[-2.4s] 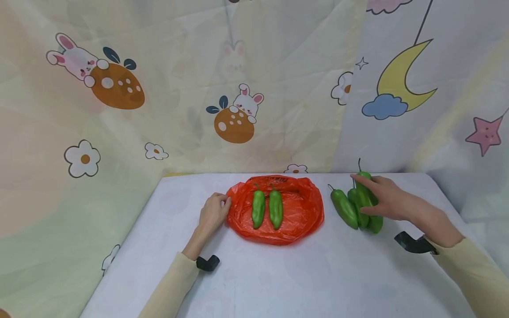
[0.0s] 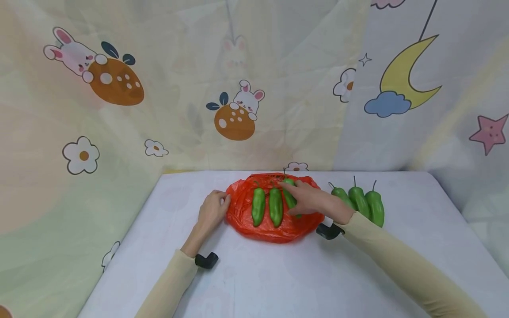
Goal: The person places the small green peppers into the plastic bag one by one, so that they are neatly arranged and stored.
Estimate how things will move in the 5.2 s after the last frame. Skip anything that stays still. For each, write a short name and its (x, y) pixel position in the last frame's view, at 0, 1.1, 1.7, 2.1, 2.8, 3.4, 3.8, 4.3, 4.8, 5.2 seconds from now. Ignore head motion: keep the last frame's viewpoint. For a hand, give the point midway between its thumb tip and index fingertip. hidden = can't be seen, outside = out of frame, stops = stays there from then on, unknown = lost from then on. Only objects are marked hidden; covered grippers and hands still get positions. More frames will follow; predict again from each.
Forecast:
right hand: (285, 200) (286, 205) (286, 204) (284, 201) (282, 201) (286, 202) (292, 203) (297, 201) (308, 199) (332, 195)

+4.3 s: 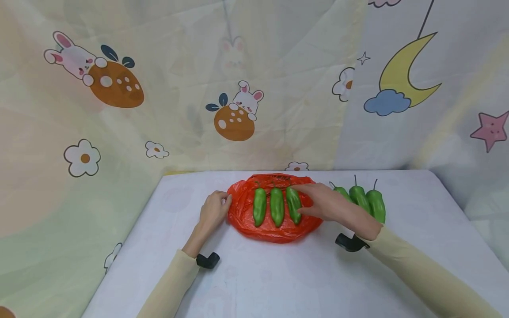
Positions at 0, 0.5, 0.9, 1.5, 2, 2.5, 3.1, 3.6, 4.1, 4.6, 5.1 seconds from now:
right hand: (297, 201) (308, 199) (333, 194) (369, 194) (377, 201) (378, 209) (373, 210) (373, 210) (373, 209) (377, 209) (380, 204)

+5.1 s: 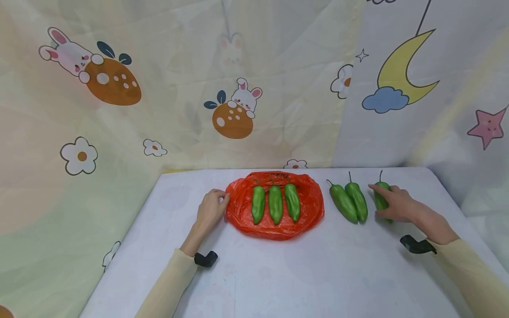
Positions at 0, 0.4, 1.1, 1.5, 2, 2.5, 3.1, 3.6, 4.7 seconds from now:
small green pepper: (383, 201) (382, 199) (375, 195) (366, 192) (356, 187) (339, 185) (318, 187) (297, 189) (265, 199)
right hand: (378, 201) (377, 199) (369, 194) (359, 193) (349, 190) (331, 187) (311, 188) (289, 190) (257, 197)

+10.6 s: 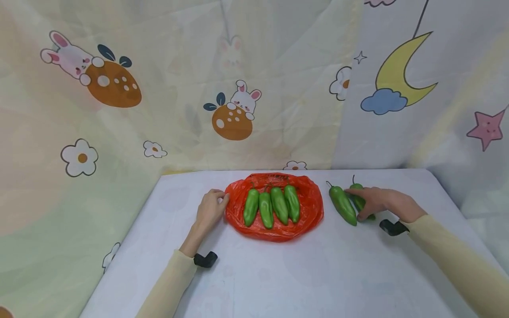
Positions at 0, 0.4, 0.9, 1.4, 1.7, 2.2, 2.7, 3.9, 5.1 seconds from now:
small green pepper: (361, 202) (362, 201) (363, 200) (363, 194) (363, 192) (359, 190) (351, 187) (307, 183) (270, 197)
right hand: (356, 208) (357, 206) (357, 205) (356, 199) (356, 197) (350, 195) (341, 192) (299, 189) (263, 203)

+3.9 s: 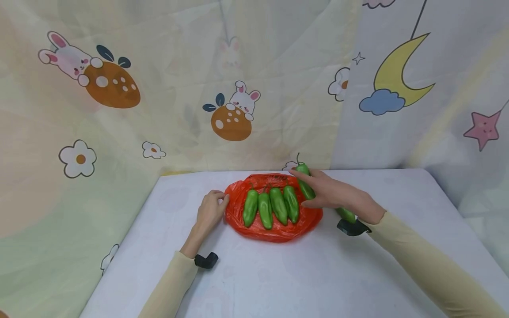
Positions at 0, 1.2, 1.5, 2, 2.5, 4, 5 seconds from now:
small green pepper: (306, 183) (270, 197) stops
right hand: (298, 189) (263, 203) (261, 204) unknown

